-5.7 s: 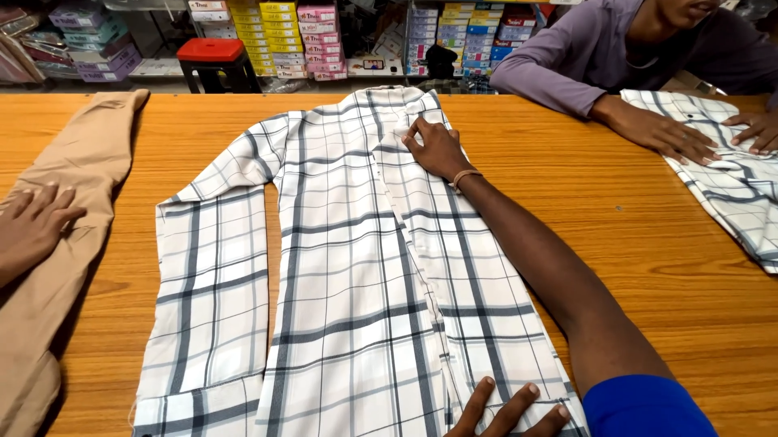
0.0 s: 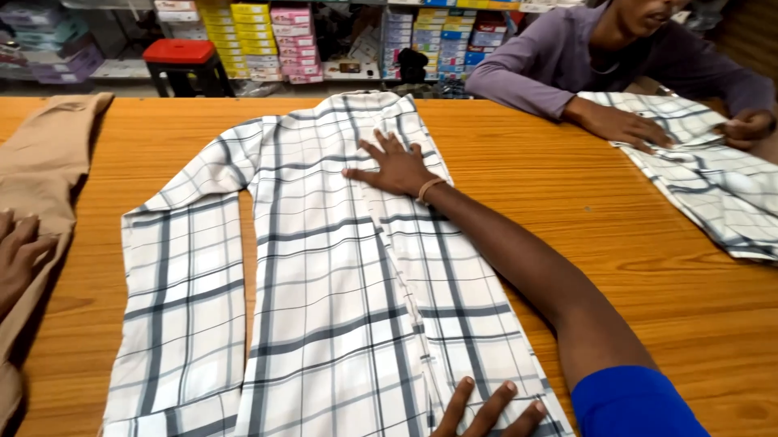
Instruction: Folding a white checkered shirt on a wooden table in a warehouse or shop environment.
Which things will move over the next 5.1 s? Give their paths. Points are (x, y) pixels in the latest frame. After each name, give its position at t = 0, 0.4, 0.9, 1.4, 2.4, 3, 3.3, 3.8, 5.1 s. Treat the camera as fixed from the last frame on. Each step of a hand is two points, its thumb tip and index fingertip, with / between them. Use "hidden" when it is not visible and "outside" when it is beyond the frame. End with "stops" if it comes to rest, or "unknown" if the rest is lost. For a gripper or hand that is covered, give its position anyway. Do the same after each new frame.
white checkered shirt: (365, 273) (357, 274) (358, 282) (350, 274) (357, 255) (356, 271) (354, 272) (358, 269) (353, 279)
left hand: (79, 260)/(81, 238) (27, 261)/(37, 236) (55, 246)/(61, 229) (32, 263)/(34, 244) (41, 266)/(53, 212) outside (6, 279)/(14, 235) outside (345, 433)/(362, 357)
right hand: (345, 176)/(358, 141) (340, 157)/(356, 128) (379, 276)/(376, 235) (357, 205)/(364, 163) (348, 163)/(352, 133) (369, 145)/(381, 116) (364, 134)/(378, 110) (369, 146)/(381, 147) (368, 156)/(368, 138)

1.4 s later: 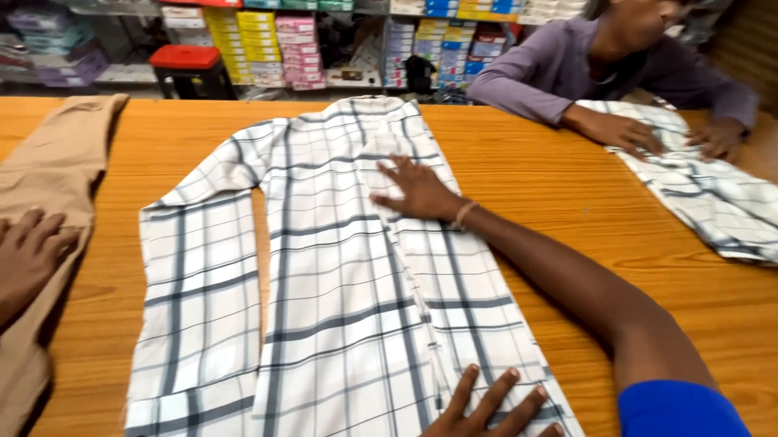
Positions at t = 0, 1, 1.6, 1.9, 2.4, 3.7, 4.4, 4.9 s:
white checkered shirt: (365, 269) (372, 250) (370, 268) (368, 268) (374, 264) (367, 275) (373, 269) (375, 263)
left hand: (67, 252)/(69, 235) (83, 252)/(98, 201) outside/(32, 211) (49, 264)/(58, 223) (2, 274)/(31, 205) (362, 416)/(378, 346) outside/(525, 398) outside/(537, 412)
right hand: (375, 202)/(381, 164) (367, 163)/(370, 135) (384, 147)/(396, 120) (380, 137)/(393, 114) (386, 147)/(397, 149) (384, 157)/(384, 141) stops

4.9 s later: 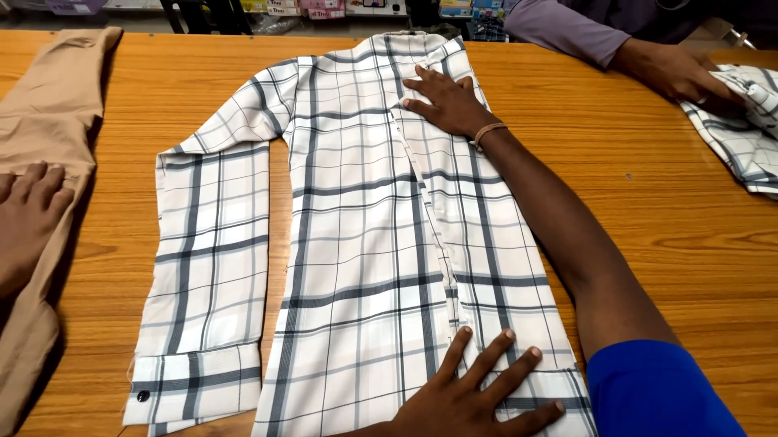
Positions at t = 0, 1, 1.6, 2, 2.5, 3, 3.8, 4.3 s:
left hand: outside/(559, 403) (146, 248)/(161, 214) (33, 221)/(47, 186) (29, 228)/(43, 188) (40, 228)/(53, 184) (47, 220)/(54, 188) (519, 433)/(552, 393) outside/(548, 389)
right hand: (406, 105)/(407, 84) (409, 89)/(424, 64) (436, 70)/(436, 55) (460, 61)/(462, 60) (448, 76)/(458, 58) (454, 63)/(458, 51) (475, 156)/(476, 133) (476, 151)/(477, 131)

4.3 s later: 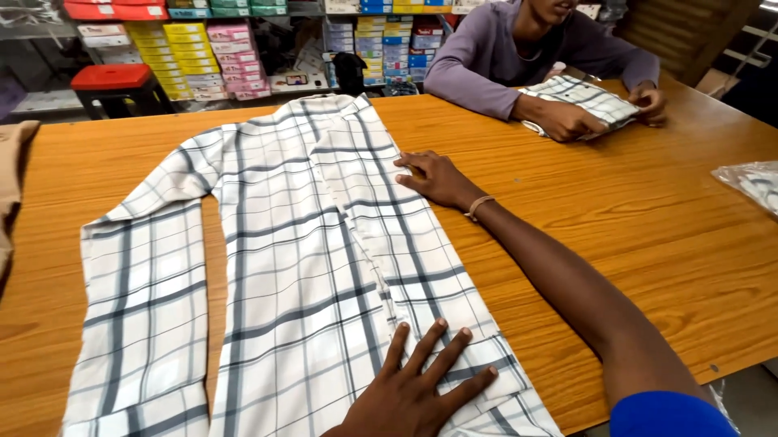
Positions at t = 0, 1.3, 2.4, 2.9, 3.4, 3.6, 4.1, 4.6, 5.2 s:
left hand: (478, 431)/(491, 369) (479, 421)/(497, 371) (478, 435)/(495, 374) outside/(498, 373) outside/(499, 375) outside/(499, 375) outside/(497, 379) outside/(501, 380) (460, 375)/(474, 345)
right hand: (397, 180)/(396, 164) (399, 181)/(398, 165) (400, 181)/(398, 166) (401, 182)/(401, 168) (400, 181)/(400, 168) (398, 181)/(400, 169) (380, 190)/(381, 175) (347, 226)/(342, 197) (341, 166)/(345, 138)

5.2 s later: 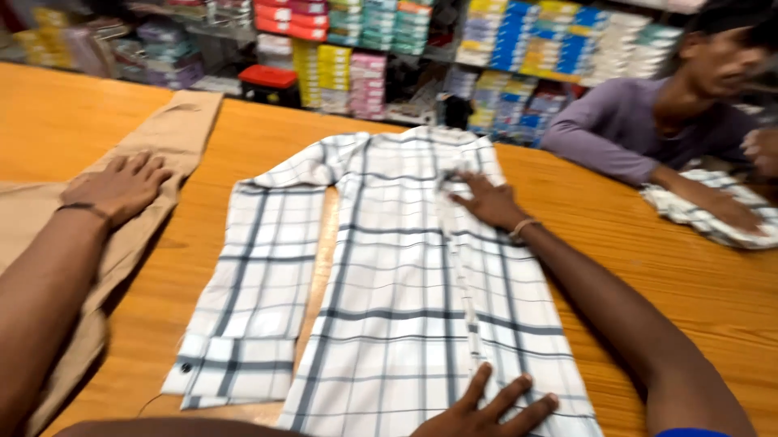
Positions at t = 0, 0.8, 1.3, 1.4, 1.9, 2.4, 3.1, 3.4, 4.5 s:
left hand: outside/(545, 414) outside/(556, 421) outside/(563, 431) outside outside outside/(548, 419) outside outside/(553, 425) outside/(550, 418)
right hand: (451, 196)/(460, 173) (455, 180)/(467, 162) (451, 184)/(463, 162) (450, 185)/(459, 159) (449, 190)/(458, 157) (449, 192)/(451, 163) (447, 191)/(456, 161) (454, 190)/(462, 163) (449, 186)/(457, 164)

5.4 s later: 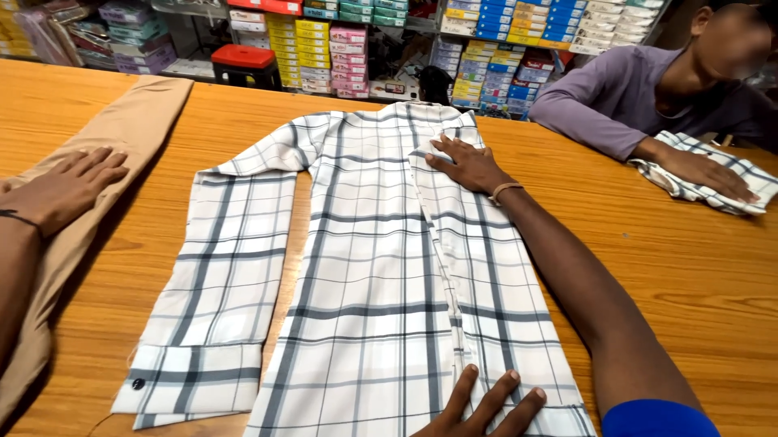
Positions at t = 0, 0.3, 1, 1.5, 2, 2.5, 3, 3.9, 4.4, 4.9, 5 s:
left hand: outside/(538, 409) outside/(540, 407) outside/(543, 406) outside/(541, 404) (526, 436)/(545, 407) outside/(539, 411) outside/(538, 409) outside/(575, 410) (531, 430)/(532, 408) (526, 414)/(530, 397) unknown
right hand: (429, 161)/(433, 143) (430, 161)/(433, 144) (429, 160)/(434, 143) (428, 162)/(432, 142) (428, 162)/(433, 143) (430, 161)/(435, 142) (430, 163)/(435, 143) (425, 162)/(430, 142) (422, 166)/(426, 145) (428, 175)/(434, 153) (429, 177)/(435, 157)

